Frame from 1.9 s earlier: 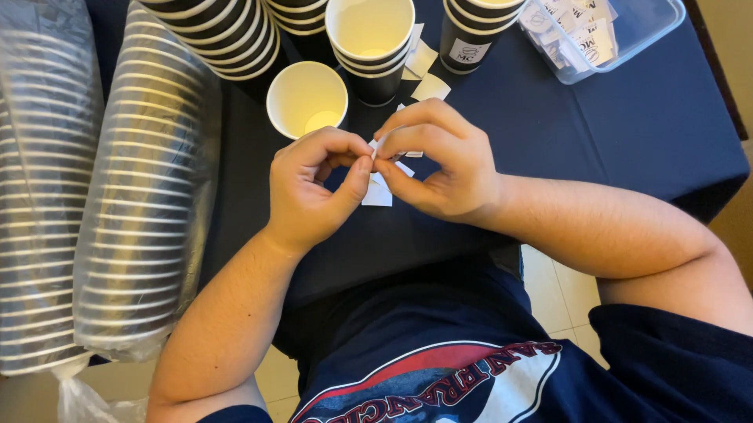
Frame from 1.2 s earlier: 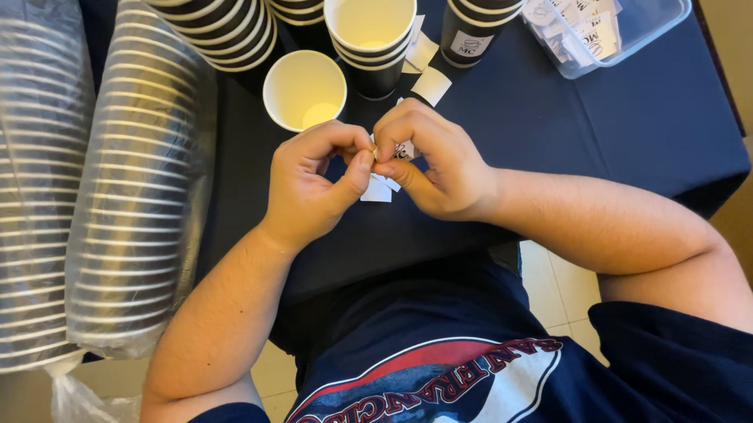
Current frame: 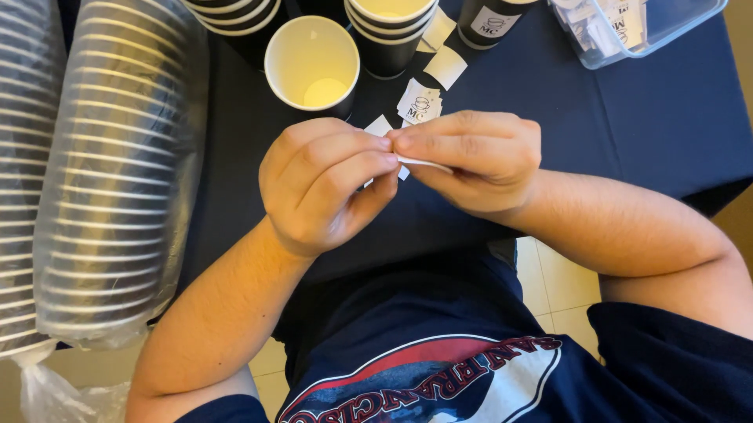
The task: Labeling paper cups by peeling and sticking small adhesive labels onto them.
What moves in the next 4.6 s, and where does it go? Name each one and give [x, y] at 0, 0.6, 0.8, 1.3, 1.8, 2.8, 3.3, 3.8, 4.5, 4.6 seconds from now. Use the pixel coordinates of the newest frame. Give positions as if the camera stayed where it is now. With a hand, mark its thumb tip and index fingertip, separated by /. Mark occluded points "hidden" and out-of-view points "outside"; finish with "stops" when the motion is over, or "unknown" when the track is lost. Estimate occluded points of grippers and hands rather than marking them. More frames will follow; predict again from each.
black paper cup: [313, 68] [313, 68] [313, 68] [313, 68] [313, 68] [313, 68] [313, 68] [321, 53] [349, 106] [342, 105]
white MC logo label: [421, 163] [412, 169] [412, 169] [412, 161] [392, 143] [414, 68] [402, 104] [442, 80] [449, 138] [447, 139]
left hand: [403, 150]/[394, 149] [402, 147]/[389, 145] [392, 159]/[385, 148] [391, 145]/[384, 139] [374, 127]/[371, 136] [389, 164]/[376, 158] [356, 136]/[321, 98] [333, 93]/[242, 21] [295, 115]/[379, 81] [275, 113]/[383, 90]
right hand: [399, 154]/[395, 148] [395, 159]/[394, 147] [397, 159]/[395, 145] [401, 148]/[392, 138] [398, 173]/[386, 130] [426, 53]/[416, 49] [423, 91]/[417, 97] [459, 73]/[436, 76] [457, 132]/[440, 127] [456, 134]/[440, 128]

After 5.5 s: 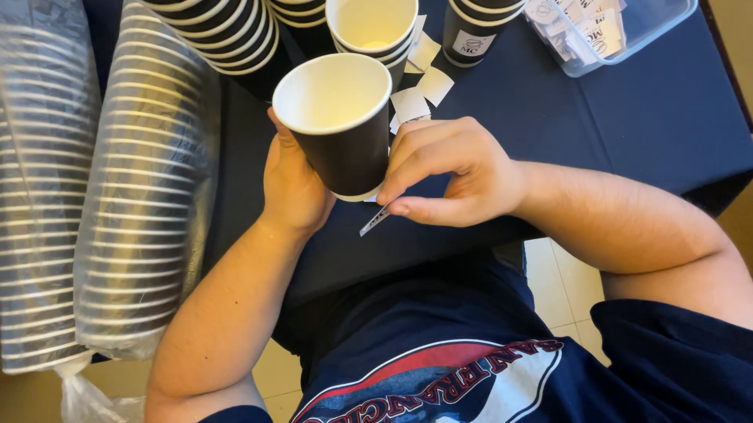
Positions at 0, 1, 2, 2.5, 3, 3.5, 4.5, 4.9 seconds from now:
black paper cup: [339, 126] [348, 128] [367, 127] [353, 126] [356, 127] [348, 124] [349, 121] [351, 118]
white MC logo label: [376, 220] [398, 201] [385, 205] [410, 205] [409, 143] [381, 166] [374, 153] [377, 150]
left hand: [273, 112]/[341, 84] [274, 127]/[347, 98] [369, 152]/[362, 97] [365, 169]/[357, 104] [337, 163]/[352, 93] [298, 116]/[362, 84] [330, 125]/[340, 81] [338, 133]/[337, 81]
right hand: [390, 210]/[382, 200] [405, 190]/[398, 185] [385, 204]/[384, 192] [415, 198]/[410, 186] [433, 120]/[418, 125] [388, 165]/[389, 148] [376, 151]/[394, 147] [378, 141]/[400, 147]

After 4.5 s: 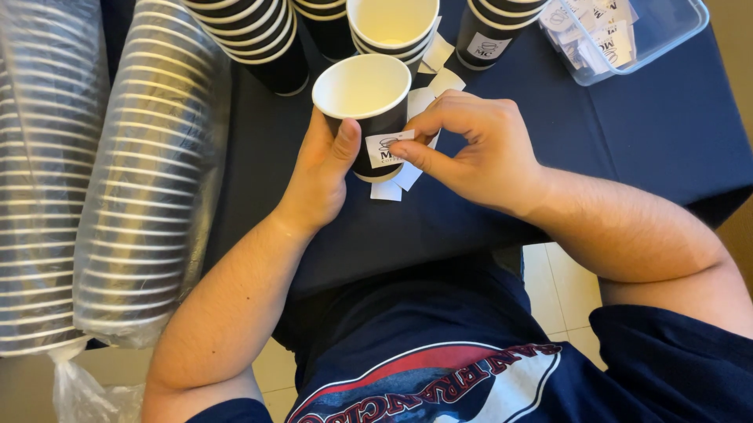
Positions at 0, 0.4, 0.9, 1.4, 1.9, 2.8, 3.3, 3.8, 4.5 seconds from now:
black paper cup: [366, 115] [368, 112] [373, 120] [381, 125] [387, 136] [387, 147] hidden hidden hidden
left hand: [350, 118]/[357, 76] [356, 126]/[354, 75] [358, 135]/[360, 85] [358, 135]/[375, 91] [353, 135]/[383, 96] [366, 211]/[375, 103] [394, 138]/[374, 80] [389, 136]/[377, 87] [394, 136]/[393, 122]
right hand: [391, 147]/[410, 144] [393, 137]/[416, 144] [380, 155]/[426, 128] [388, 168]/[435, 131] [439, 120]/[443, 133] [406, 223]/[415, 89] unknown

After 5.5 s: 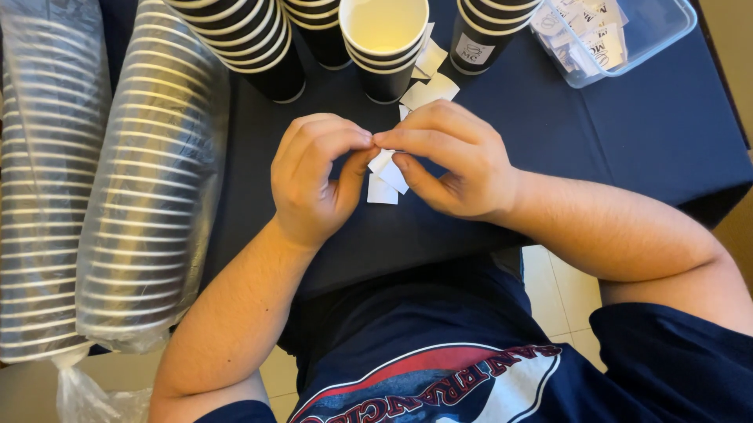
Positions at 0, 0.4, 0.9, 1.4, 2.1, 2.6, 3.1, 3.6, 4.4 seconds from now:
white MC logo label: [382, 156] [381, 152] [379, 148] [378, 159] [377, 162] [379, 168] [377, 171] [376, 172] [394, 181]
left hand: [375, 138]/[370, 138] [375, 144]/[372, 142] [376, 148]/[372, 147] [377, 155]/[375, 154] [378, 158]/[376, 157] [381, 163]/[375, 159] [380, 167]/[370, 162] [380, 171]/[368, 166] [379, 161]/[369, 162]
right hand: [396, 150]/[381, 141] [401, 151]/[382, 146] [405, 151]/[386, 149] [405, 163]/[383, 157] [402, 163]/[383, 160] [407, 165]/[384, 165] [408, 167]/[383, 168] [403, 175]/[382, 173] [401, 195]/[385, 169]

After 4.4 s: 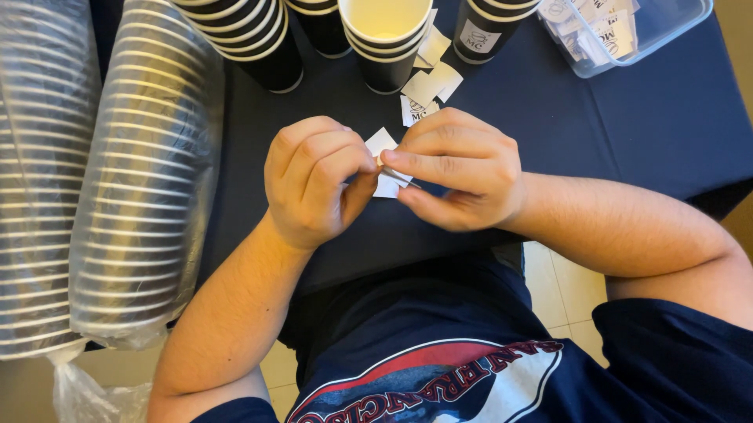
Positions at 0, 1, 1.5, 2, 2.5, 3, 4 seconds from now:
white MC logo label: [397, 175] [389, 185] [409, 191] stops
left hand: [381, 155]/[370, 156] [392, 167]/[388, 161] [401, 172]/[400, 159] [400, 172]/[397, 162] [399, 169]/[395, 159] [396, 172]/[394, 166] [396, 165]/[390, 159]
right hand: [404, 191]/[388, 164] [390, 171]/[397, 165] [398, 173]/[415, 165] [394, 173]/[412, 162] [392, 170]/[406, 159] [390, 173]/[396, 160] [389, 170]/[394, 154]

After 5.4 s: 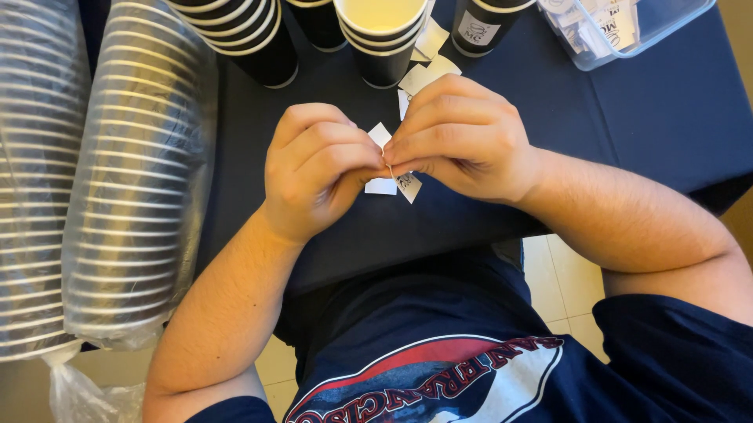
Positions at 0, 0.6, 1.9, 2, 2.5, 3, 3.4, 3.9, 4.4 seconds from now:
white MC logo label: [405, 183] [410, 178] [443, 90] [458, 48] [429, 85] [428, 144] [452, 131] [427, 135] [419, 122]
stack of three black paper cups: [381, 36] [381, 36] [367, 78] [354, 78] [339, 99] [371, 108] [361, 102] [345, 102] [342, 97]
left hand: [388, 162]/[381, 153] [384, 158]/[382, 150] [382, 135]/[344, 68] [359, 133]/[341, 78] [296, 121]/[339, 86] [325, 113]/[369, 81] [316, 110]/[359, 73] [304, 104]/[355, 67] [301, 104]/[338, 57]
right hand: [389, 167]/[386, 156] [409, 151]/[401, 153] [473, 77]/[464, 83] [486, 64]/[460, 60] [452, 99]/[460, 64] [442, 124]/[433, 113] [468, 124]/[473, 111] [434, 128]/[427, 101] [435, 123]/[437, 100]

